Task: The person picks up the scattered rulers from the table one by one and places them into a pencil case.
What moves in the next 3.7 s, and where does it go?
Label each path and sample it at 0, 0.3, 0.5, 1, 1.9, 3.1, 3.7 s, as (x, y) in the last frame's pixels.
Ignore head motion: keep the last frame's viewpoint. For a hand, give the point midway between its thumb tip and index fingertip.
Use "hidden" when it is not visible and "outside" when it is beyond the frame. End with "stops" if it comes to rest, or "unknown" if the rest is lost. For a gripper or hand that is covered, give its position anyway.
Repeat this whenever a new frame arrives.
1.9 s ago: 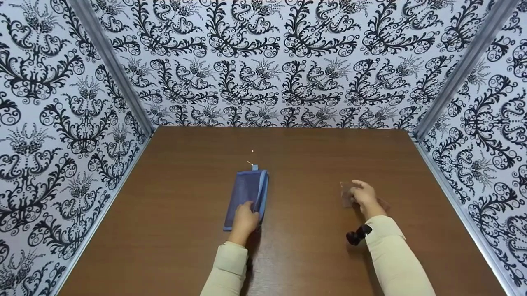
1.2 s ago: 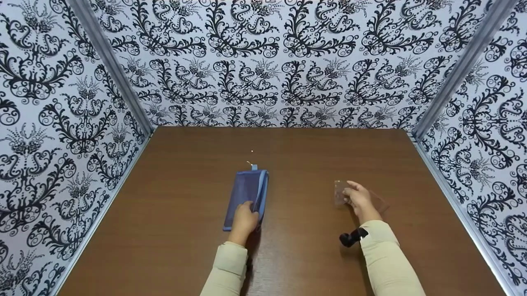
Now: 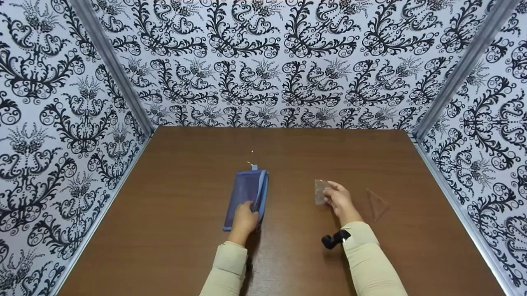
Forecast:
small clear plastic ruler: (321, 192) (315, 191) (311, 191) (300, 191) (280, 193) (263, 198) hidden
right hand: (328, 189) (322, 188) (318, 188) (306, 188) (286, 192) (269, 196) (261, 196)

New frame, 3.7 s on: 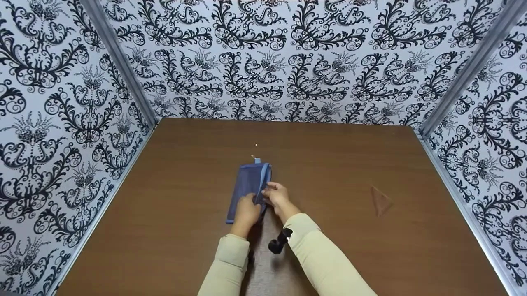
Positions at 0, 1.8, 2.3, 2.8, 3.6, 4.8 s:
right hand: (264, 190) (263, 194) (263, 194) (266, 193) (283, 187) (301, 185)

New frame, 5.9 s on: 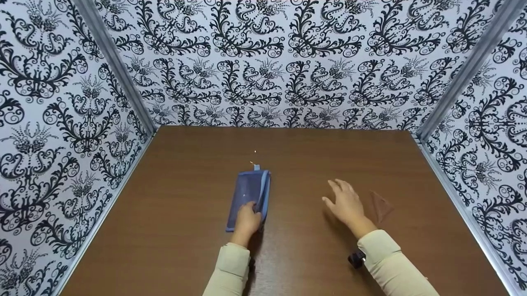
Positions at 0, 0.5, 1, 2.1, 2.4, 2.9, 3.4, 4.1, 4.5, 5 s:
right hand: (328, 192) (336, 191) (348, 190) (372, 194) (376, 196) (381, 198) (386, 201) (389, 205) stops

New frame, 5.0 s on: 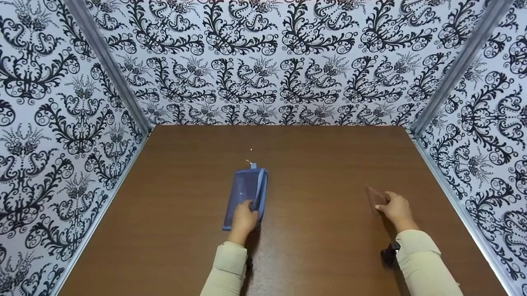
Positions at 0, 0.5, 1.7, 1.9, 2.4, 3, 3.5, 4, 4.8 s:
translucent pink triangle ruler: (375, 199) (376, 199) (375, 199) (375, 200) (375, 200) (373, 198) (371, 193) (362, 189) (342, 188)
right hand: (383, 202) (383, 202) (382, 203) (382, 203) (382, 201) (379, 200) (377, 196) (367, 192) (348, 189)

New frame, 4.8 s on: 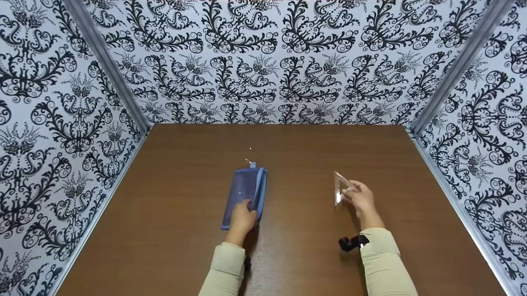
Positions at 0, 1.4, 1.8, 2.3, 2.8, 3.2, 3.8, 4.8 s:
translucent pink triangle ruler: (342, 187) (309, 185) (301, 187) (292, 189) (283, 191) (276, 193) (268, 196) (262, 198)
right hand: (347, 189) (315, 185) (306, 187) (297, 187) (288, 190) (281, 191) (271, 195) (261, 196)

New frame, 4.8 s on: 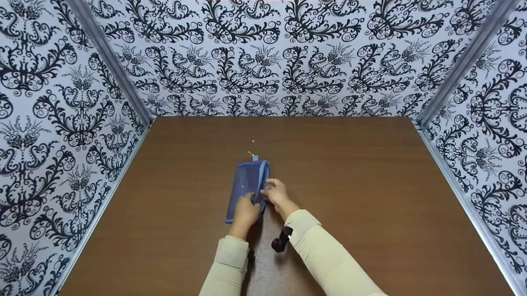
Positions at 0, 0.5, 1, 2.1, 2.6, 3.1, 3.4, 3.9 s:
right hand: (264, 189) (262, 191) (262, 193) (262, 193) (263, 192) (266, 192) (268, 189) (279, 187)

